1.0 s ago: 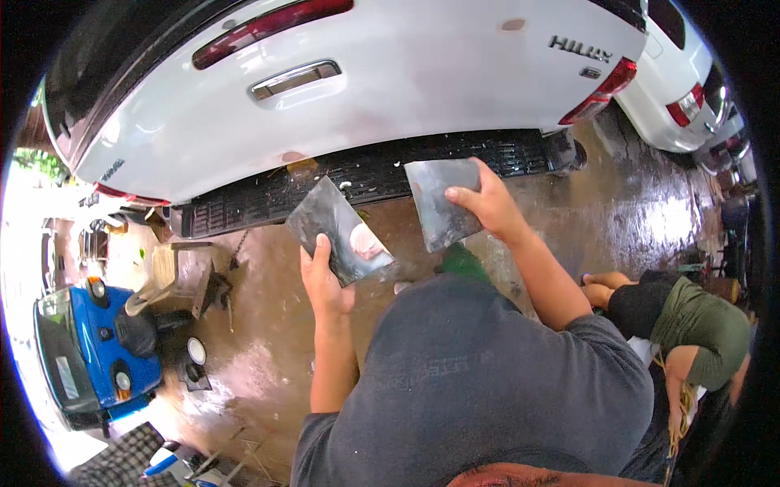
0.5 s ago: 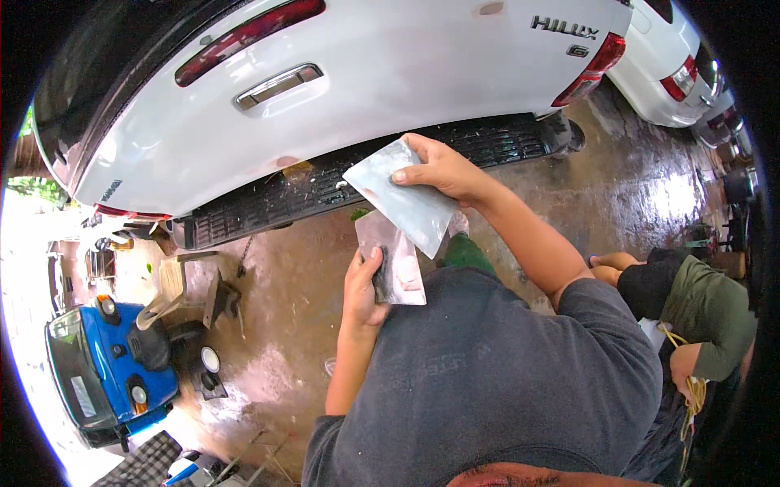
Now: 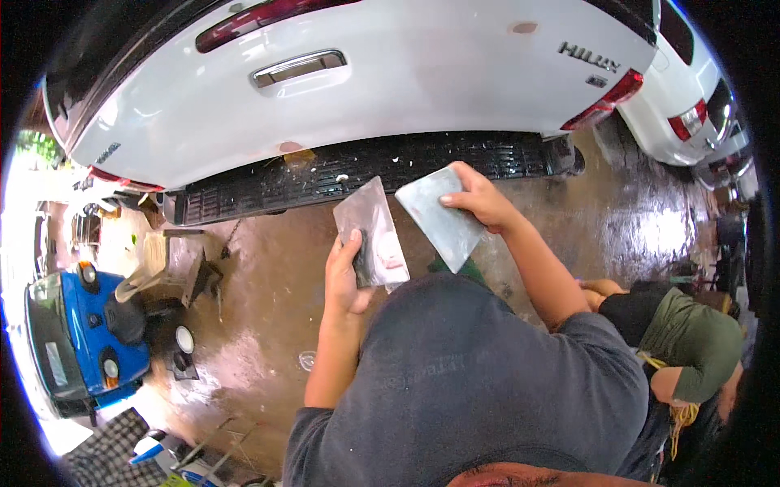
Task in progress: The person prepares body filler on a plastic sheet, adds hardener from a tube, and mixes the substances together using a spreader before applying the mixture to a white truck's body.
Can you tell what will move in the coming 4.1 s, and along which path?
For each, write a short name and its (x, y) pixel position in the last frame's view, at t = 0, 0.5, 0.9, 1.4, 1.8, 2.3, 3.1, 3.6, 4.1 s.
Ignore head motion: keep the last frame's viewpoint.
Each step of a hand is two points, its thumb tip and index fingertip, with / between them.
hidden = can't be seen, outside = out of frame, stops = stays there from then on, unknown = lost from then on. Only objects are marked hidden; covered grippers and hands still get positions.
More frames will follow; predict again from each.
dark metal mixing plate with pink filler: (372, 234) (353, 208) (368, 220) (324, 205) (349, 213) (302, 201) (344, 169) (400, 120) (420, 106)
light gray metal spreader: (441, 217) (404, 223) (430, 182) (418, 230) (428, 197) (411, 189) (487, 163) (544, 59) (543, 55)
left hand: (356, 232)/(366, 220) (341, 215)/(343, 201) (353, 229)/(349, 210) (318, 216)/(305, 201) (331, 217)/(322, 198) (293, 217)/(273, 197) (341, 171)/(307, 153) (390, 119)/(366, 104) (412, 104)/(389, 86)
right hand: (439, 201)/(436, 181) (425, 246)/(404, 227) (448, 208)/(421, 194) (428, 264)/(402, 256) (440, 227)/(418, 213) (423, 227)/(397, 213) (543, 154)/(490, 135) (522, 90)/(541, 74) (516, 80)/(526, 71)

